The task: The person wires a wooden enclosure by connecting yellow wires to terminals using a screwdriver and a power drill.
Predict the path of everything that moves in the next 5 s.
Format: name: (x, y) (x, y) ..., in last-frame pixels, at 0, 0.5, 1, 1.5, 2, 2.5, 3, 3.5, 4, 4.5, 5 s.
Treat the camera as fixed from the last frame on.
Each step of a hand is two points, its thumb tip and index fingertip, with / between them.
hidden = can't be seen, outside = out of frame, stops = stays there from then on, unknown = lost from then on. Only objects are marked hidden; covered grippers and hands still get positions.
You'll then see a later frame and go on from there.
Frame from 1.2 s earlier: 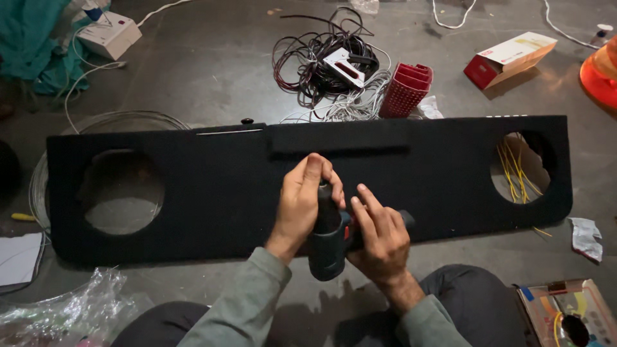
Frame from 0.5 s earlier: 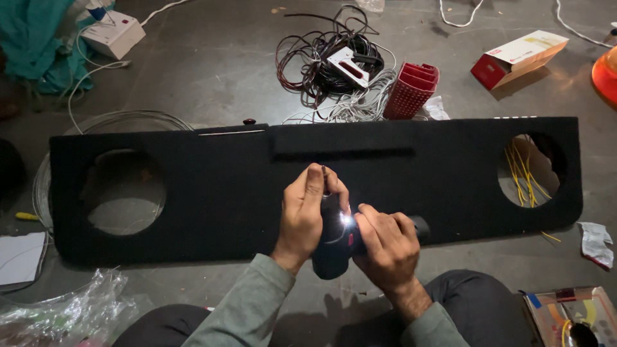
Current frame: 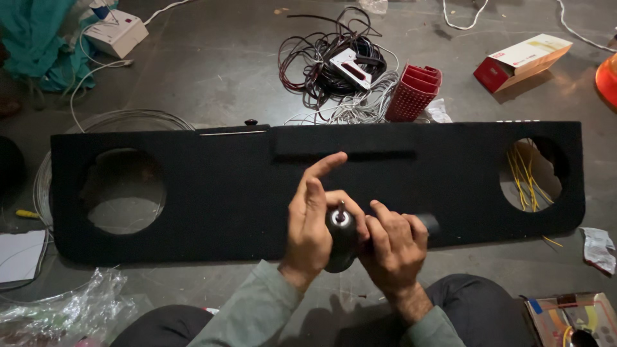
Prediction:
blue cordless power drill: (344, 238) (348, 240) (320, 252) (326, 251) (326, 250) (336, 249) (328, 249) (339, 247) (350, 255) (336, 261) (330, 256)
left hand: (310, 183)/(345, 158) (321, 195)/(358, 167) (270, 165)/(288, 181) (279, 163)/(299, 185) (280, 164)/(307, 181) (287, 167)/(317, 183) (277, 173)/(318, 177) (285, 210)/(342, 200) (304, 229)/(358, 214) (306, 184)/(332, 196) (280, 170)/(302, 187)
right hand: (356, 225)/(369, 214) (346, 226)/(367, 213) (340, 231)/(334, 215) (339, 232)/(335, 213) (340, 224)/(339, 200) (353, 221)/(349, 206) (349, 220)/(346, 203) (348, 225)/(359, 203) (347, 227)/(361, 211) (351, 230)/(358, 210) (345, 230)/(339, 211)

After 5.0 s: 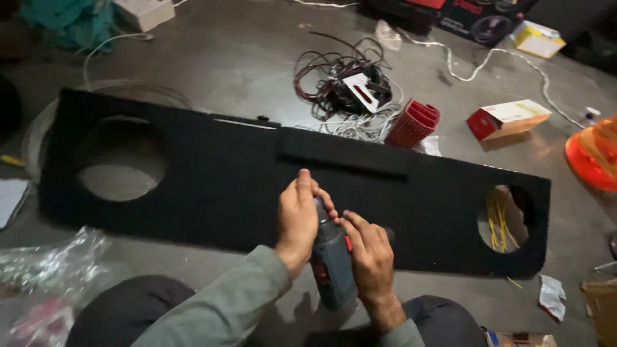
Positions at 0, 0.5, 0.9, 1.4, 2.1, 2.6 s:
blue cordless power drill: (334, 258) (336, 261) (340, 262) (347, 259) (366, 259) (343, 264)
left hand: (303, 170)/(319, 190) (308, 176)/(325, 197) (315, 179)/(333, 200) (313, 189)/(342, 193) (350, 222)/(364, 199) (346, 186)/(342, 217)
right hand: (350, 237)/(348, 218) (354, 237)/(360, 211) (354, 237)/(357, 227) (358, 239)/(366, 220) (355, 240)/(378, 229) (354, 238)/(358, 232)

